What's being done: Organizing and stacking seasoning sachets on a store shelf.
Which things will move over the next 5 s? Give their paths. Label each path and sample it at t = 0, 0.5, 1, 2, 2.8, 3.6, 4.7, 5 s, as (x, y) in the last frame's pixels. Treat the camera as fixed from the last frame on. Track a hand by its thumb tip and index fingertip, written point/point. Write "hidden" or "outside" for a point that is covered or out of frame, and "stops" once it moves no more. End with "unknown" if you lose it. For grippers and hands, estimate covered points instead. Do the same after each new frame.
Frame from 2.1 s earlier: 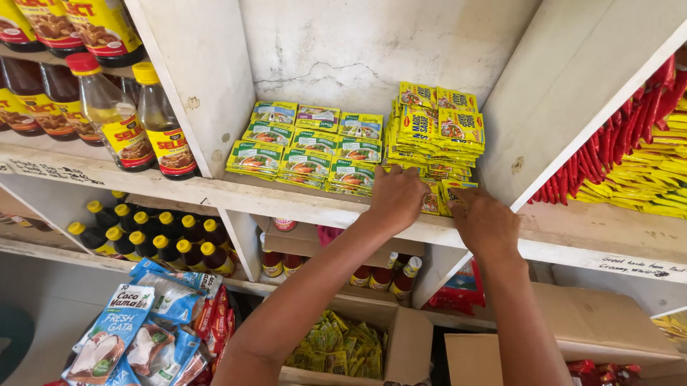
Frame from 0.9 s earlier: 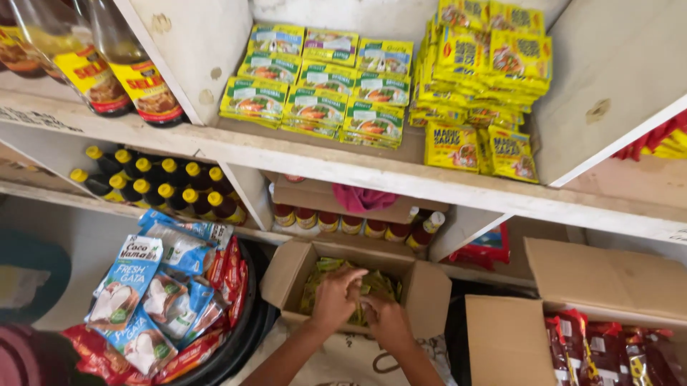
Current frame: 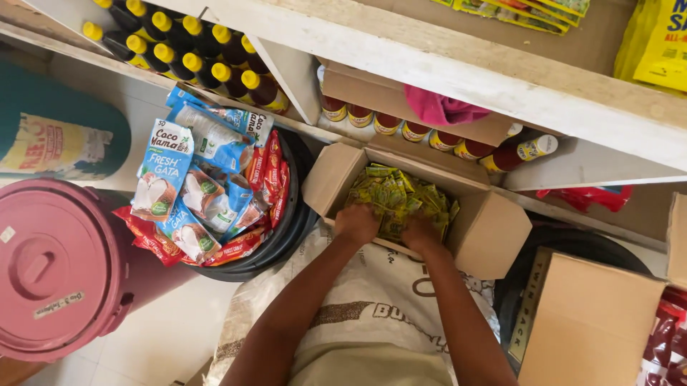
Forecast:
yellow Magic Sarap sachet: hidden hidden (404, 215) (414, 217) outside outside outside outside
left hand: (376, 218)/(369, 217) (375, 213)/(370, 215) (377, 190)/(383, 204) (409, 216)/(401, 213) outside outside (686, 10)/(670, 14) (681, 43)/(683, 43)
right hand: (404, 231)/(405, 221) (419, 218)/(426, 205) (422, 217)/(422, 212) (425, 218)/(423, 215) outside outside outside outside

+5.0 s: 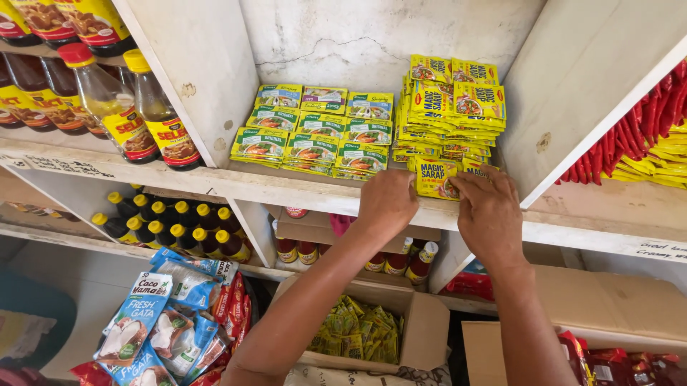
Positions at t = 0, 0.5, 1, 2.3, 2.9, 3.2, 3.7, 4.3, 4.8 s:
yellow Magic Sarap sachet: hidden hidden hidden hidden (348, 348) (359, 337) (361, 345) (357, 339) (368, 312)
left hand: (408, 188)/(411, 187) (406, 192)/(411, 186) (374, 306)/(385, 295) (348, 365)/(342, 361) (342, 341)/(345, 340) (351, 333)/(349, 329) (360, 345)/(358, 331) (357, 331)/(358, 329) (351, 317)/(354, 320)
right hand: (464, 195)/(453, 178) (469, 203)/(454, 183) (395, 323)/(383, 309) (376, 347)/(376, 350) (377, 348)/(379, 342) (365, 344)/(375, 339) (376, 340)/(370, 333) (365, 341)/(363, 336) (376, 323)/(380, 323)

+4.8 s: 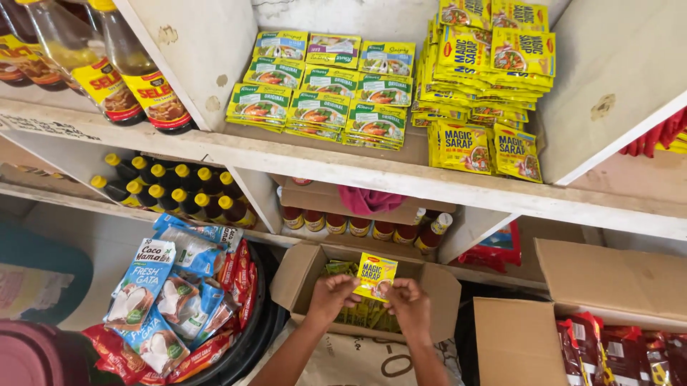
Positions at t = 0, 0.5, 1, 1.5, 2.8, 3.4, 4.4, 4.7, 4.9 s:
yellow Magic Sarap sachet: (375, 277) (474, 182) (521, 144) (525, 144) (519, 139) stops
left hand: (357, 281)/(359, 283) (443, 195)/(438, 188) (497, 143)/(500, 147) (499, 144)/(498, 146) (416, 236)/(409, 238) (344, 301)/(338, 311) (352, 317)/(350, 315) (350, 293)/(352, 290) (348, 291)/(348, 286)
right hand: (382, 288)/(386, 287) (492, 200)/(497, 200) (534, 165)/(539, 155) (528, 174)/(543, 149) (413, 268)/(409, 258) (377, 311)/(379, 312) (378, 311)/(382, 312) (380, 309)/(382, 304) (379, 296)/(380, 298)

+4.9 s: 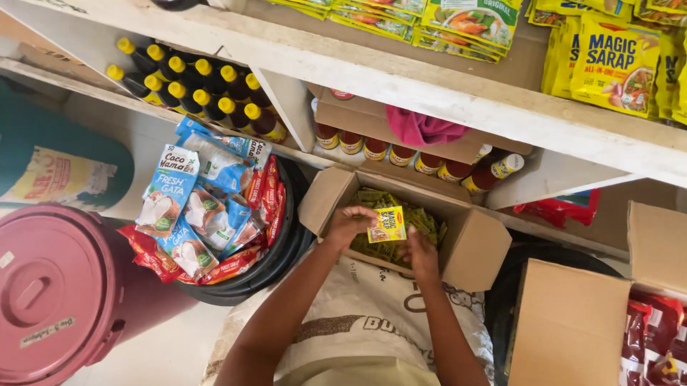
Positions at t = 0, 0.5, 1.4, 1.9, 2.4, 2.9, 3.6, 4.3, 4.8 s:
yellow Magic Sarap sachet: (386, 224) (400, 226) (593, 105) (645, 35) (636, 40) (628, 40) (633, 53) stops
left hand: (375, 221)/(376, 216) (383, 227)/(386, 221) (524, 137)/(527, 113) (595, 58)/(601, 35) (592, 61)/(597, 42) (565, 42)/(581, 18) (437, 202)/(460, 186) (370, 240)/(365, 238) (373, 238)/(364, 238)
right hand: (408, 231)/(408, 232) (408, 228)/(411, 221) (619, 146)/(634, 135) (681, 61)/(684, 52) outside (682, 67)/outside (494, 212)/(487, 193) (395, 246)/(399, 241) (394, 250)/(396, 253)

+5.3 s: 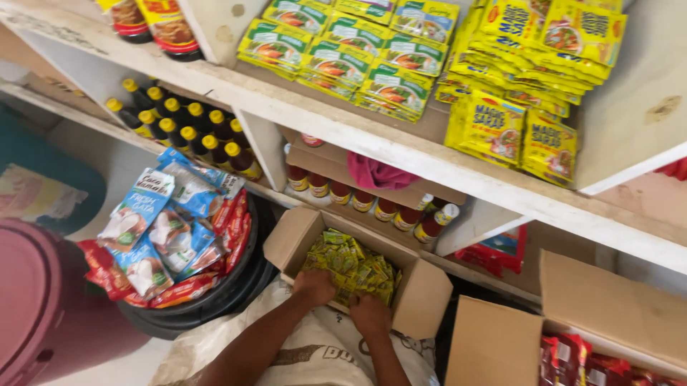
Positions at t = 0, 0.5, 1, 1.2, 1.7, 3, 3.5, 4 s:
yellow Magic Sarap sachet: hidden hidden hidden hidden hidden hidden (365, 290) (358, 271)
left hand: (333, 286)/(325, 287) (336, 284)/(330, 283) (336, 286)/(332, 283) (347, 279)/(355, 268) (363, 267)/(367, 257) (339, 262)/(345, 268) (347, 290)/(354, 278) (352, 277)/(352, 278)
right hand: (352, 295)/(354, 295) (355, 294)/(360, 294) (355, 297)/(360, 304) (356, 296)/(359, 303) (355, 297)/(357, 301) (362, 298)/(368, 295) (376, 292)/(380, 281) (354, 294)/(354, 290)

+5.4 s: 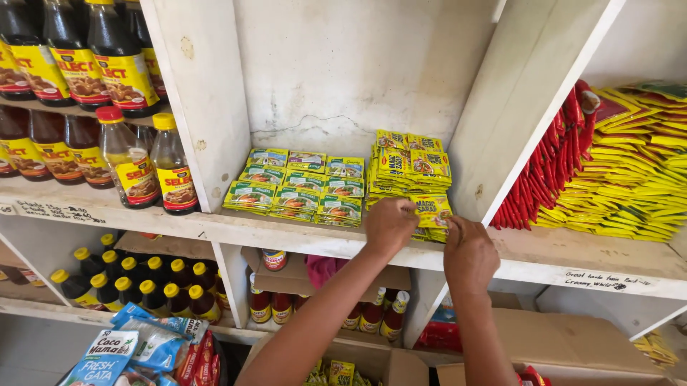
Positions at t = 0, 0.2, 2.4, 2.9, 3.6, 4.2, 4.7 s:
yellow Magic Sarap sachet: (432, 211) (441, 218) (433, 233) stops
left hand: (415, 215)/(414, 207) (428, 216)/(428, 211) unknown
right hand: (451, 223)/(452, 219) (457, 232)/(459, 223) outside outside outside outside outside

